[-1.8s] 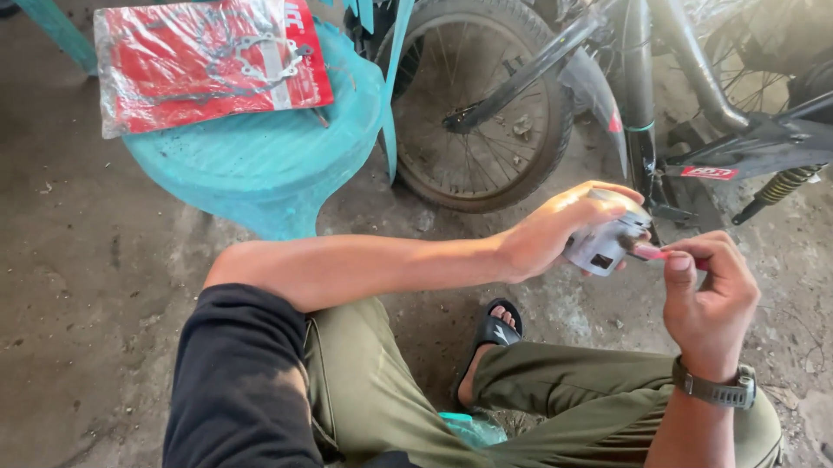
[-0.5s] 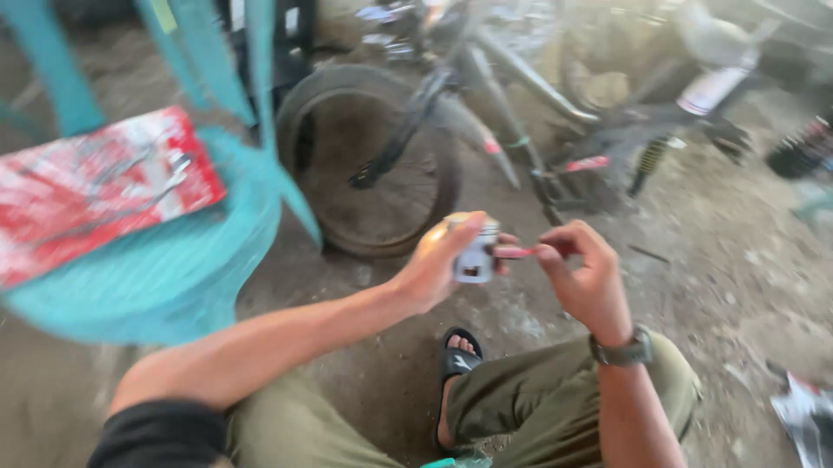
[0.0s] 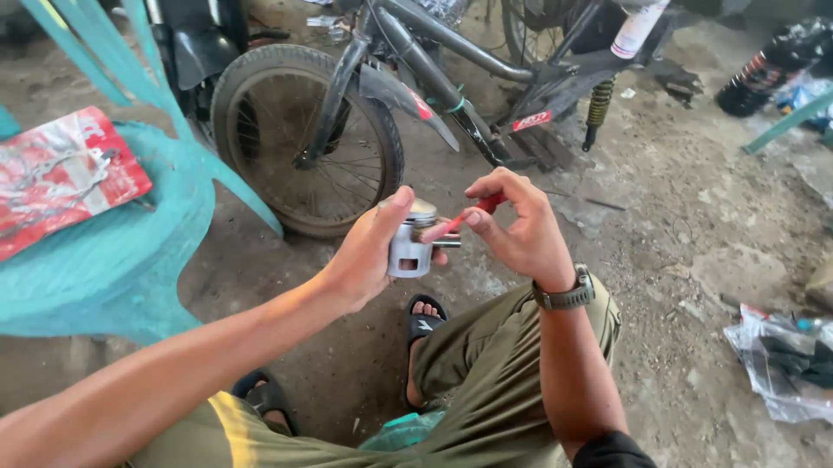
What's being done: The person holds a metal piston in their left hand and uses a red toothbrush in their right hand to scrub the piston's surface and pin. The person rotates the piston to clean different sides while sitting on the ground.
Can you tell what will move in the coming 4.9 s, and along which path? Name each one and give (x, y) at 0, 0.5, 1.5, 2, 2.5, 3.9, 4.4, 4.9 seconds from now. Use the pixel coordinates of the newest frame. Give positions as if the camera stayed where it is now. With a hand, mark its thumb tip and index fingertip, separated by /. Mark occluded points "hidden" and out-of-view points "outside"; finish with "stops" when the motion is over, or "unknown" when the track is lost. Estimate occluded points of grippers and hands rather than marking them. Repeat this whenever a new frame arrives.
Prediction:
silver metal piston: (413, 242) (428, 245) (438, 213) (431, 202) (433, 165) (431, 186) (420, 175) (421, 178)
red toothbrush: (469, 214) (482, 219) (489, 206) (487, 201) (502, 165) (486, 188) (483, 186) (495, 178)
left hand: (405, 185)/(429, 221) (431, 201)/(453, 213) (448, 174)/(464, 187) (425, 157)/(453, 174) (415, 129)/(449, 116) (416, 156)/(450, 152) (411, 163)/(437, 144) (410, 161)/(438, 154)
right hand: (460, 214)/(468, 194) (478, 218)/(476, 197) (485, 202)/(495, 193) (487, 194)/(495, 193) (499, 156)/(505, 152) (486, 182)/(497, 166) (482, 182)/(493, 169) (492, 173)/(496, 168)

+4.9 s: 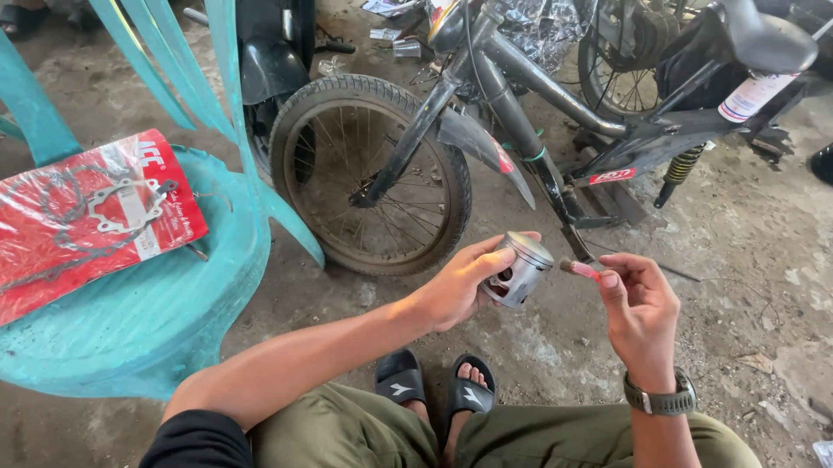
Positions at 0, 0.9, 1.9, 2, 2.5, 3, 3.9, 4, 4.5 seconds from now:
silver metal piston: (518, 270) (521, 278) (558, 275) (570, 278) (587, 288) (586, 292) (546, 274) (551, 284) (573, 277)
red toothbrush: (604, 278) (586, 288) (630, 279) (640, 276) (644, 274) (647, 281) (617, 252) (627, 250) (646, 264)
left hand: (511, 253)/(539, 240) (520, 270)/(543, 240) (555, 263)/(577, 237) (565, 268)/(585, 240) (589, 264)/(593, 274) (587, 268)/(596, 273) (542, 261)/(556, 244) (543, 271)/(563, 253) (564, 266)/(588, 236)
right hand: (605, 275)/(604, 262) (587, 283)/(598, 269) (637, 277)/(632, 261) (650, 274)/(645, 260) (657, 274)/(646, 263) (653, 281)/(644, 275) (625, 250)/(620, 245) (634, 250)/(627, 243) (654, 262)/(637, 256)

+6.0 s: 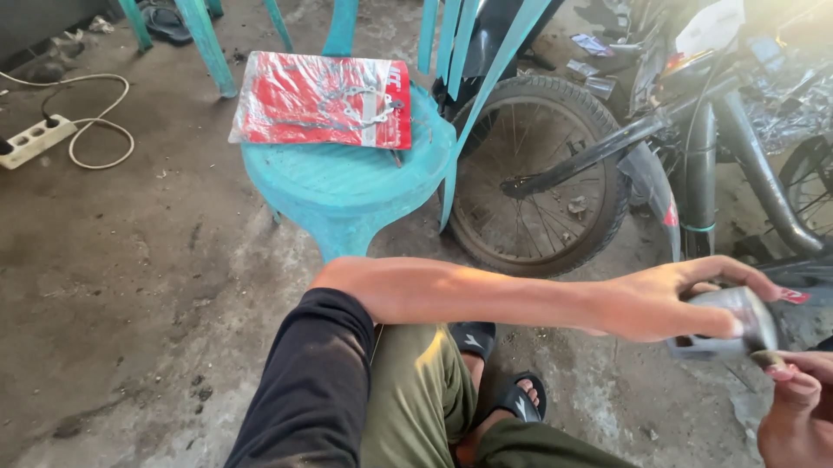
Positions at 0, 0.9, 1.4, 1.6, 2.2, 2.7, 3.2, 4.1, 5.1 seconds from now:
silver metal piston: (726, 325) (660, 288) (652, 277) (645, 264) (649, 265) (673, 276) (661, 280) (647, 285) (624, 263)
red toothbrush: (785, 374) (728, 340) (745, 311) (752, 299) (744, 313) (779, 327) (760, 327) (724, 325) (722, 254)
left hand: (728, 326)/(777, 298) (660, 270)/(691, 279) (653, 257)/(688, 263) (641, 248)/(676, 237) (644, 255)/(680, 232) (668, 265)/(697, 236) (656, 257)/(694, 240) (638, 260)/(672, 241) (675, 288)/(645, 224)
right hand: (802, 373)/(768, 362) (736, 340)/(732, 345) unknown

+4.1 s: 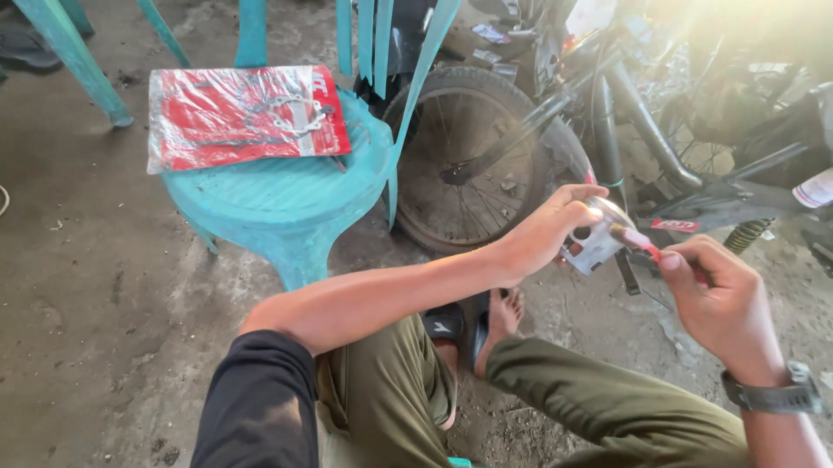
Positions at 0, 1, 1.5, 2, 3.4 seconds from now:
silver metal piston: (597, 235) (579, 219) (571, 249) (532, 227) (563, 214)
red toothbrush: (659, 256) (649, 198) (611, 196) (562, 159) (580, 169)
left hand: (588, 215)/(608, 194) (625, 231)/(587, 183) (597, 270)/(591, 210) (566, 247)/(558, 194) (591, 222)/(582, 192)
right hand: (664, 256)/(657, 270) (640, 202)/(622, 203) (602, 223)/(578, 210) (639, 235)/(590, 213) (572, 237)/(558, 248)

